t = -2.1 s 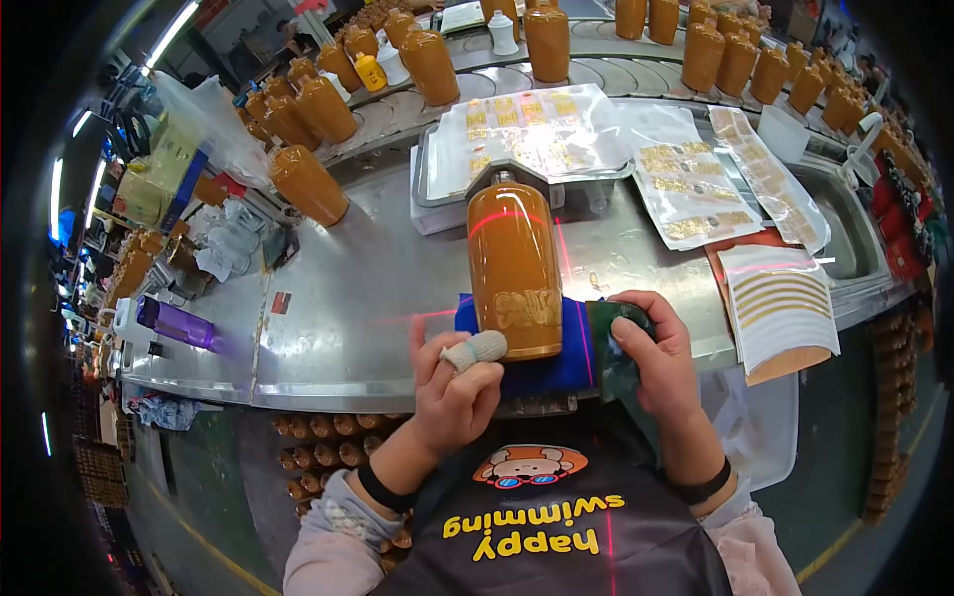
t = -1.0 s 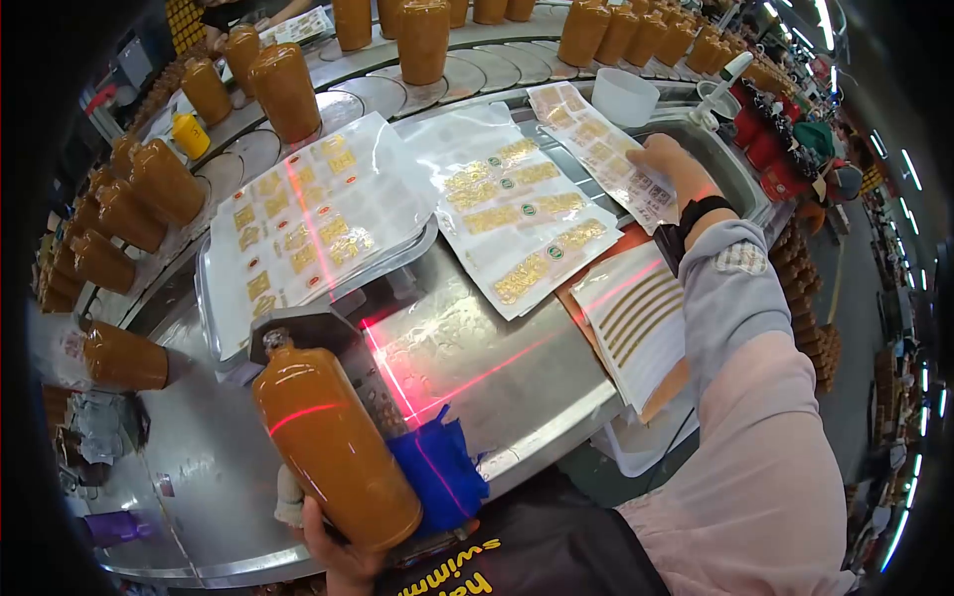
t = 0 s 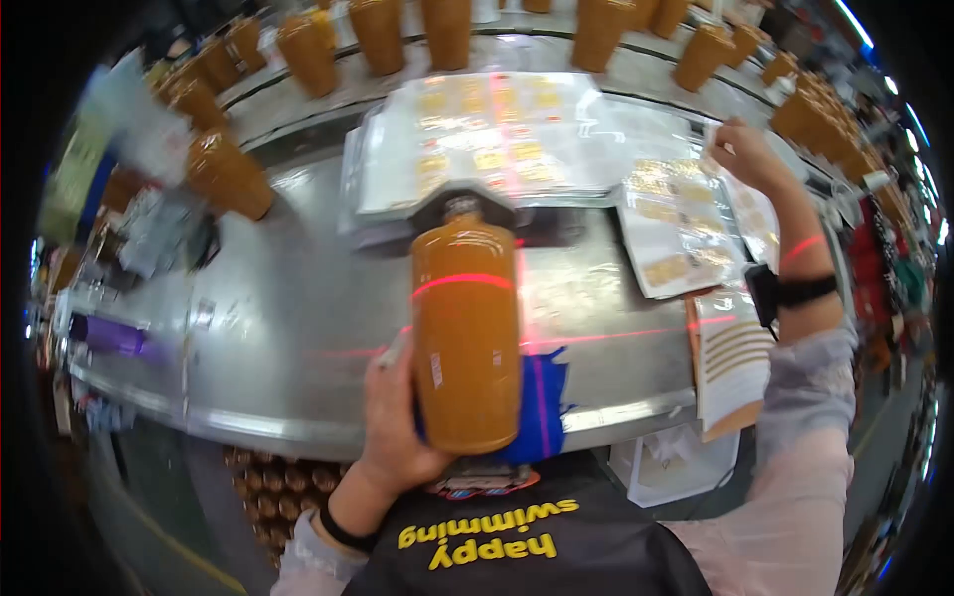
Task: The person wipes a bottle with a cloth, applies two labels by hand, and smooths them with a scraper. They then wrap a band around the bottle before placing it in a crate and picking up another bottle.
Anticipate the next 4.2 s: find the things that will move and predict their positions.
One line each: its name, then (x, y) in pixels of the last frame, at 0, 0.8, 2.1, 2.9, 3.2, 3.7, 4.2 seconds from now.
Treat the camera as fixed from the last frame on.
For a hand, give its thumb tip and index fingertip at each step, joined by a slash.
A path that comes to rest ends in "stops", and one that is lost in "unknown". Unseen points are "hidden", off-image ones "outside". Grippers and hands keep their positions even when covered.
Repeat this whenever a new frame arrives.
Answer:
brown ceramic bottle: (465, 334) (456, 348) (458, 340) (466, 342) (461, 334) (456, 344) (455, 360)
green scraper: hidden hidden hidden (467, 291) (436, 397) (482, 257) (455, 326)
small square gold label: (711, 149) (465, 323) (462, 296) (473, 317) (470, 298) (457, 308) hidden
left hand: (476, 424)/(413, 337) (434, 365)/(394, 265) (453, 309)/(413, 237) (462, 326)/(412, 246) (400, 321)/(404, 263) (420, 367)/(369, 267) (481, 456)/(417, 375)
right hand: (712, 152)/(719, 150) (478, 305)/(498, 289) (480, 373)/(479, 302) (482, 296)/(472, 246) (472, 422)/(460, 415) (487, 259)/(493, 233) (456, 344)/(457, 313)

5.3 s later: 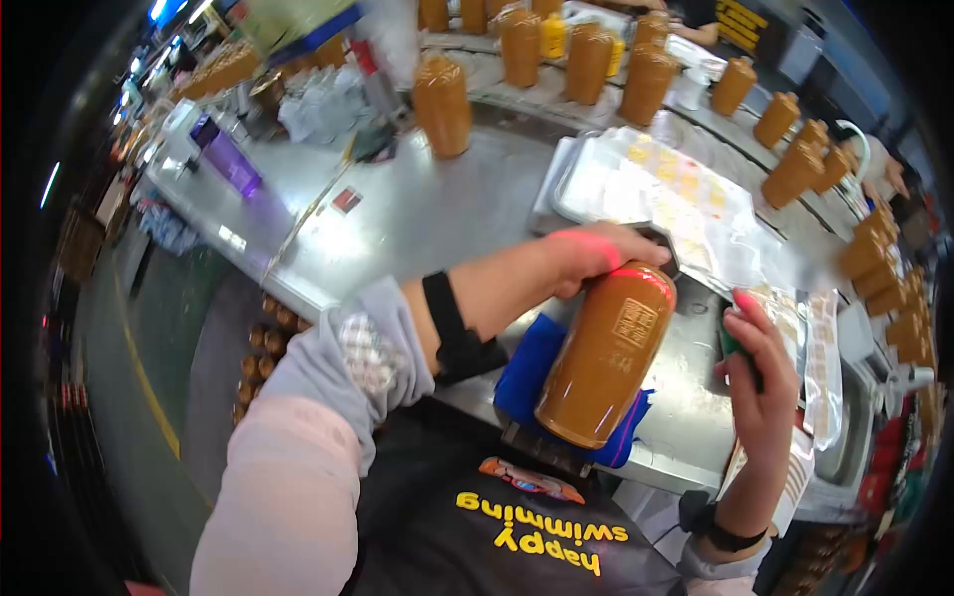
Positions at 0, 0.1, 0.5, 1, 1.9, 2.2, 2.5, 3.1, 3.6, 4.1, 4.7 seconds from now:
brown ceramic bottle: (607, 355) (605, 358) (410, 416) (223, 318) hidden hidden hidden hidden hidden hidden hidden
brown ceramic bottle: hidden hidden hidden hidden hidden hidden (479, 71) (623, 72) (684, 77) (608, 359) (616, 338)
green scraper: (733, 337) (704, 366) (649, 404) hidden hidden hidden hidden hidden hidden (696, 336) hidden
left hand: (672, 248)/(664, 268) (670, 255)/(659, 269) (387, 369)/(381, 343) (204, 299)/(198, 302) (333, 282)/(331, 289) (337, 293)/(329, 291) (337, 319)/(334, 311) (316, 343)/(323, 332) (374, 278)/(380, 259) (621, 292)/(657, 297) (634, 284)/(644, 293)
right hand: (734, 357)/(730, 321) (689, 384)/(692, 339) (651, 400)/(652, 345) (382, 363)/(352, 324) (363, 350)/(350, 314) (365, 356)/(339, 311) (356, 340)/(329, 301) (641, 46)/(640, 34) (705, 40)/(714, 46) (687, 240)/(673, 239) (707, 291)/(701, 262)

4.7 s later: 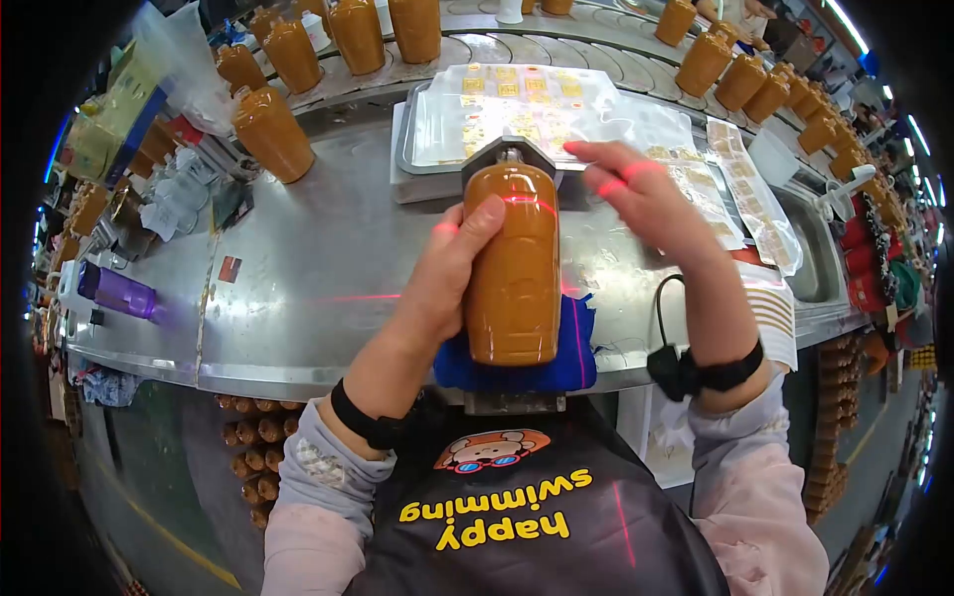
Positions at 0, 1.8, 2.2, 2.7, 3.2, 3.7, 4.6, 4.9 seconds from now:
green scraper: hidden hidden hidden (729, 261) (738, 274) (748, 288) (658, 113) hidden
gold character label with red seal: hidden (635, 127) (684, 185) (711, 212) (652, 235) (697, 297) (580, 100) (567, 132)
left hand: (499, 201)/(522, 205) (757, 438)/(783, 393) (693, 526)/(682, 514) (710, 458)/(710, 422) (687, 463)/(688, 423) (689, 309)/(676, 296) (542, 379)/(474, 236) (537, 366)/(467, 232)
right hand: (587, 173)/(568, 150) (720, 117)/(708, 119) (690, 170)/(694, 162) (738, 198)/(719, 193) (684, 237)/(695, 233) (716, 302)/(713, 287) (589, 87)/(597, 96) (573, 110)/(583, 105)

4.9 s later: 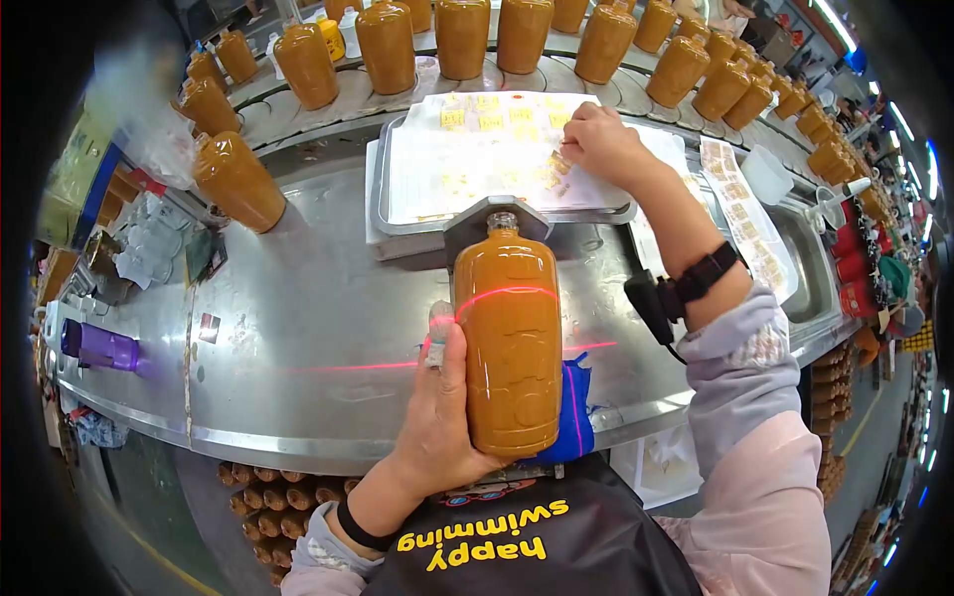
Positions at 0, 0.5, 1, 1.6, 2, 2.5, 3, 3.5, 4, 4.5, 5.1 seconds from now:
green scraper: hidden hidden hidden hidden hidden (566, 263) (566, 262) (565, 261) (570, 292) (574, 320) (573, 330)
gold character label with red seal: (558, 170) (607, 192) (686, 237) (520, 333) (519, 329) (518, 330) (518, 329) (517, 329) (517, 322) stops
left hand: (535, 447)/(456, 322) (536, 446)/(454, 322) (528, 449)/(449, 327) (514, 358)/(456, 274) stops
right hand: (563, 145)/(574, 138) (723, 213)/(730, 216) (715, 237)/(728, 231) (524, 288)/(542, 271) (521, 279)/(539, 268) (521, 280)/(538, 267) (519, 281)/(535, 264) (519, 276)/(539, 267) (558, 259)/(554, 234) (546, 342)/(555, 254) (534, 360)/(556, 258)

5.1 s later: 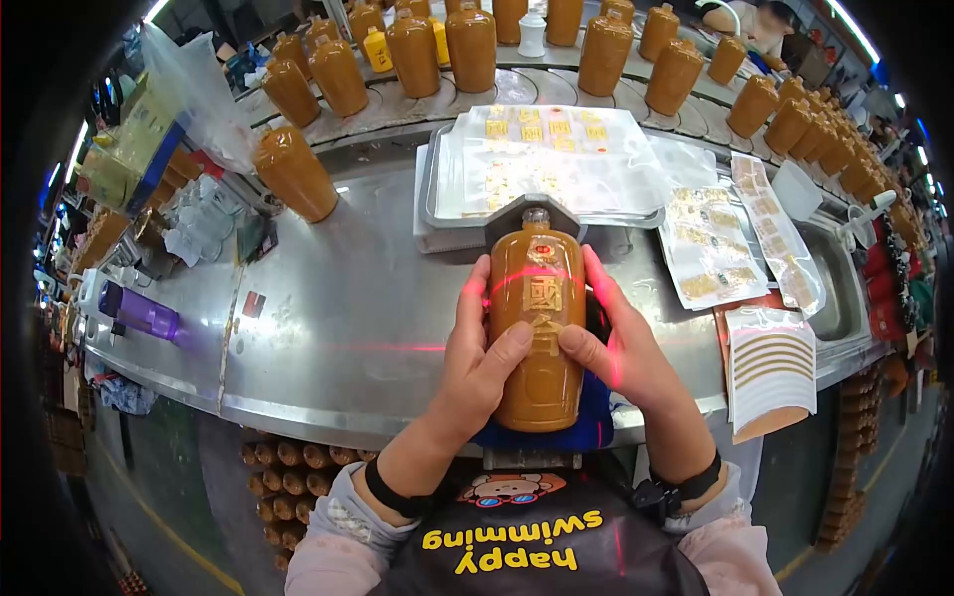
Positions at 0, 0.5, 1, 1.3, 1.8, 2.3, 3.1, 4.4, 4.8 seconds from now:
green scraper: (596, 317) (597, 317) (596, 318) (596, 317) (596, 316) (589, 289) (575, 243) (610, 257) (600, 254)
left hand: (524, 320)/(492, 262) (532, 275)/(497, 238) (532, 256)/(505, 227) (529, 247)/(512, 228) (529, 238)/(520, 224) (524, 278)/(519, 224) (523, 252)/(514, 232) (524, 240)/(525, 225) (535, 250)/(528, 232)

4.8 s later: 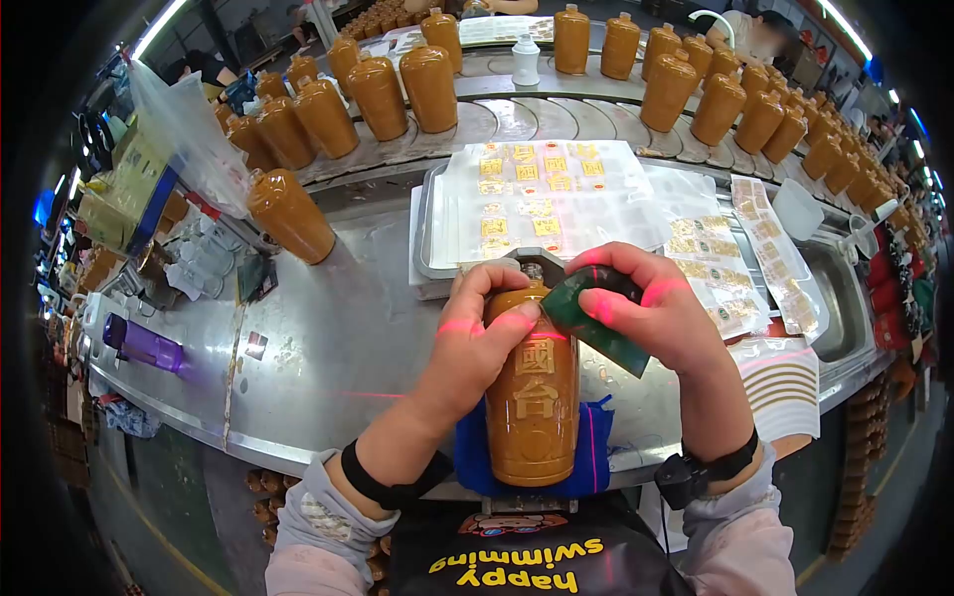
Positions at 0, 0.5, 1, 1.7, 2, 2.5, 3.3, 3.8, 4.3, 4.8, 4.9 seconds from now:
green scraper: (593, 314) hidden hidden hidden hidden (617, 303) (590, 335) (543, 383) (586, 398) (596, 396) (596, 400)
left hand: (527, 310)/(521, 289) (519, 306)/(519, 287) (521, 307)/(521, 289) (514, 305)/(514, 280) (512, 332)/(530, 289) (529, 302)/(521, 261) (517, 319)/(518, 275) (529, 491)/(487, 400) (548, 477)/(514, 404) (546, 493)/(582, 433) (550, 488)/(569, 407)
right hand: (586, 303)/(572, 273) (604, 339)/(566, 291) (584, 354)/(553, 311) (585, 350)/(563, 298) (586, 352)/(572, 294) (611, 317)/(610, 261) (597, 304)/(592, 292) (551, 369)/(542, 350) (593, 378)/(584, 369) (603, 379)/(591, 371) (604, 379)/(593, 372)

